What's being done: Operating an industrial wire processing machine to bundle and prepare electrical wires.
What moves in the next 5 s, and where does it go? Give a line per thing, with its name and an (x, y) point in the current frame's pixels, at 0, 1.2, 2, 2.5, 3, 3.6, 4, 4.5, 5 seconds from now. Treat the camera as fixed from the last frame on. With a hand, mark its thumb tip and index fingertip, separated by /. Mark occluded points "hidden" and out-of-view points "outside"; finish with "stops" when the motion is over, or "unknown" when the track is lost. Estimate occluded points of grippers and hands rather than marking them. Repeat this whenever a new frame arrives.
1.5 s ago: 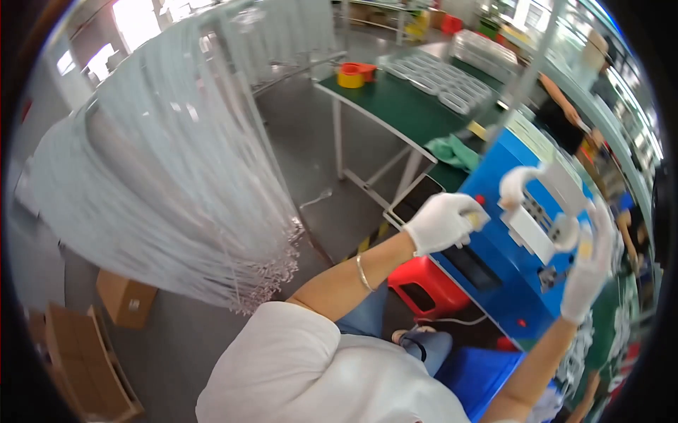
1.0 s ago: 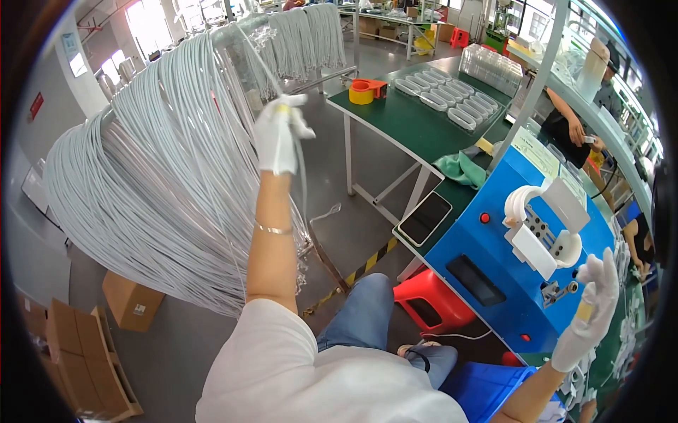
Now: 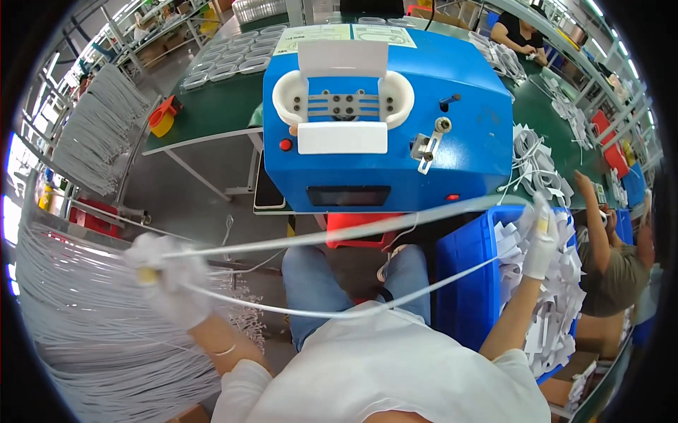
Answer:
white cable: (339, 314) (358, 284) (428, 284) (486, 244) (488, 136) (397, 138) (406, 82) (275, 102) (401, 111)
left hand: (133, 253)/(150, 265) (290, 118)/(284, 120) (252, 216)/(261, 201) (373, 280)/(378, 274) (363, 288)/(370, 284) (403, 259)/(417, 236) (351, 28)/(376, 26) (281, 74)/(289, 67) (311, 76)/(315, 61)
right hand: (541, 209)/(540, 195) (521, 163)/(514, 169) (539, 142)/(533, 147) (533, 166)/(531, 172) (531, 154)/(525, 164) (476, 126)/(472, 143) (402, 28)/(404, 22) (376, 73)/(358, 59) (368, 68)/(363, 54)

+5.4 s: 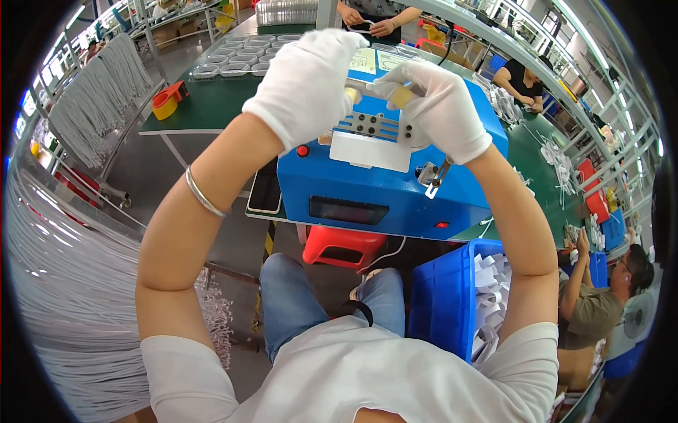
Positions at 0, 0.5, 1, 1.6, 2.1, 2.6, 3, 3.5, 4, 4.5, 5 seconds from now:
white cable: (415, 143) (405, 141) (425, 140) (421, 144) (511, 150) (515, 184) (515, 184) (515, 184) hidden hidden hidden
white cardboard cable sleeve: (371, 122) (371, 124) (373, 121) (371, 123) (505, 125) (516, 173) (516, 173) (516, 173) hidden hidden hidden
white cardboard cable sleeve: hidden hidden hidden hidden hidden hidden (543, 239) (479, 244) (399, 128) (374, 117) (378, 119)
left hand: (354, 66)/(362, 38) (355, 94)/(356, 76) (333, 83)/(336, 52) (340, 156)/(356, 156) (344, 263)/(327, 196) (339, 234)/(330, 198) (352, 227)/(352, 197) (437, 245)/(454, 196) (336, 87)/(337, 74) (322, 79)/(321, 76) (349, 150)/(355, 152)
right hand: (387, 93)/(379, 85) (395, 93)/(387, 86) (382, 79)/(380, 88) (404, 114)/(389, 98) (514, 146)/(512, 146) (542, 249)/(546, 249) (555, 250)/(554, 251) (506, 205)/(505, 200) (484, 130)/(469, 111) (432, 115)/(424, 106) (417, 92)/(412, 73)

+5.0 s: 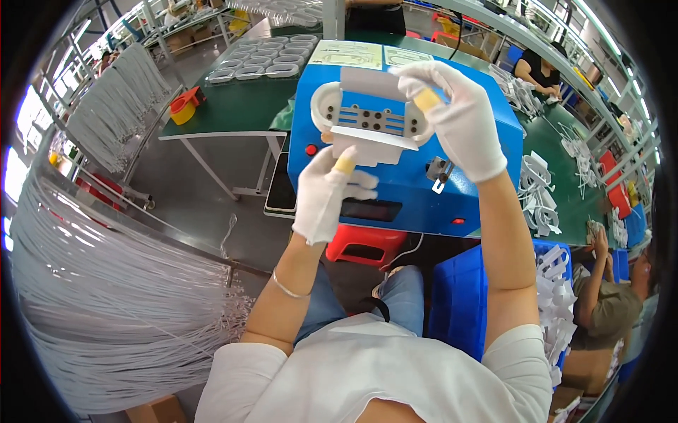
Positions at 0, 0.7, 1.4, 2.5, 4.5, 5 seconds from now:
white cable: hidden hidden (56, 252) (435, 190) (352, 295) (366, 273)
left hand: (351, 149)/(358, 150) (77, 211)/(57, 224) (48, 259)/(62, 245) (359, 173)/(385, 195) (145, 186)/(144, 170) (273, 312)/(259, 311)
right hand: (413, 86)/(407, 67) (468, 111)/(461, 83) (484, 169)/(471, 130) (623, 230)/(626, 192) (466, 284)/(472, 277) (490, 269)/(492, 273)

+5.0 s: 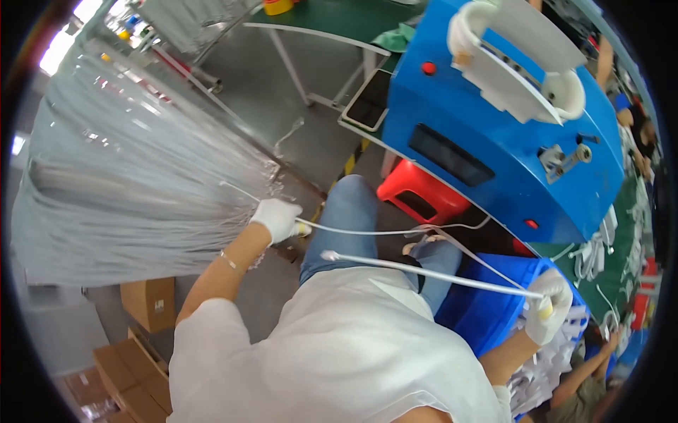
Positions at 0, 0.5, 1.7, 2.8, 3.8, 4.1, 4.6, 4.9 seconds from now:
white cable: (424, 229) (478, 245) (470, 234) (525, 242) (604, 200) (584, 169) (548, 126) (562, 103)
left hand: (307, 227)/(293, 221) (433, 227)/(411, 216) (457, 51)/(446, 49) (378, 168)/(382, 165) (414, 279)/(423, 277) (428, 288)/(437, 284) (505, 204)/(530, 192) (569, 38)/(581, 50)
right hand: (541, 295)/(537, 299) (565, 282)/(555, 277) (610, 252)/(604, 256) (622, 213)/(619, 214) (612, 218)/(609, 224) (613, 215)/(607, 220) (604, 160)/(603, 162) (580, 46)/(579, 40)

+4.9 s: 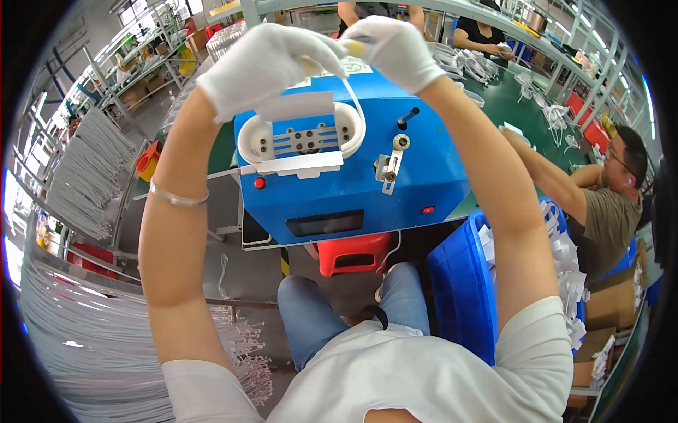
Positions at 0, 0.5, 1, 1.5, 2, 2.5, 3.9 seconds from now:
white cardboard cable sleeve: (299, 135) (295, 133) (312, 133) (308, 134) (306, 133) (309, 131) (494, 151)
white cable: (358, 116) (253, 144) (366, 131) (363, 137) (355, 139) (363, 137) (491, 169)
left hand: (316, 72)/(332, 69) (238, 121)/(250, 108) (275, 115)/(279, 103) (278, 114)/(277, 79) (283, 116)/(286, 92) (281, 113)/(280, 102) (320, 245)/(315, 200)
right hand: (350, 50)/(348, 45) (338, 108)/(322, 98) (330, 100)/(334, 94) (306, 88)/(305, 93) (324, 100)/(304, 94) (294, 104)/(312, 102) (501, 155)/(496, 163)

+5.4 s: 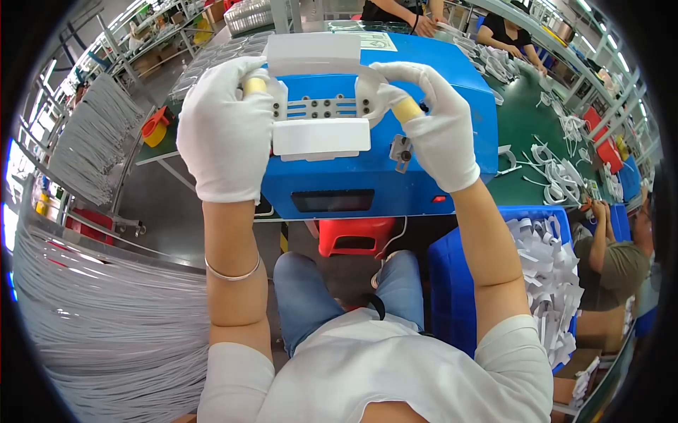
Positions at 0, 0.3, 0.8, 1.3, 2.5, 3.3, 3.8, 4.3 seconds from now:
white cardboard cable sleeve: (318, 99) (325, 103) (355, 92) (331, 100) stops
white cable: hidden hidden hidden hidden (435, 206) (376, 317) (268, 318) (249, 294)
left hand: (251, 81)/(252, 60) (247, 92)/(262, 101) (297, 157)/(299, 146) (60, 243)/(60, 246) (550, 284)/(536, 269) (357, 306)/(358, 284) unknown
right hand: (384, 96)/(384, 69) (391, 87)/(381, 70) (361, 65)/(359, 64) (393, 84)/(382, 64) (527, 130)/(504, 134) (419, 234)/(412, 220) (394, 261)/(398, 265) (350, 253)/(357, 269)

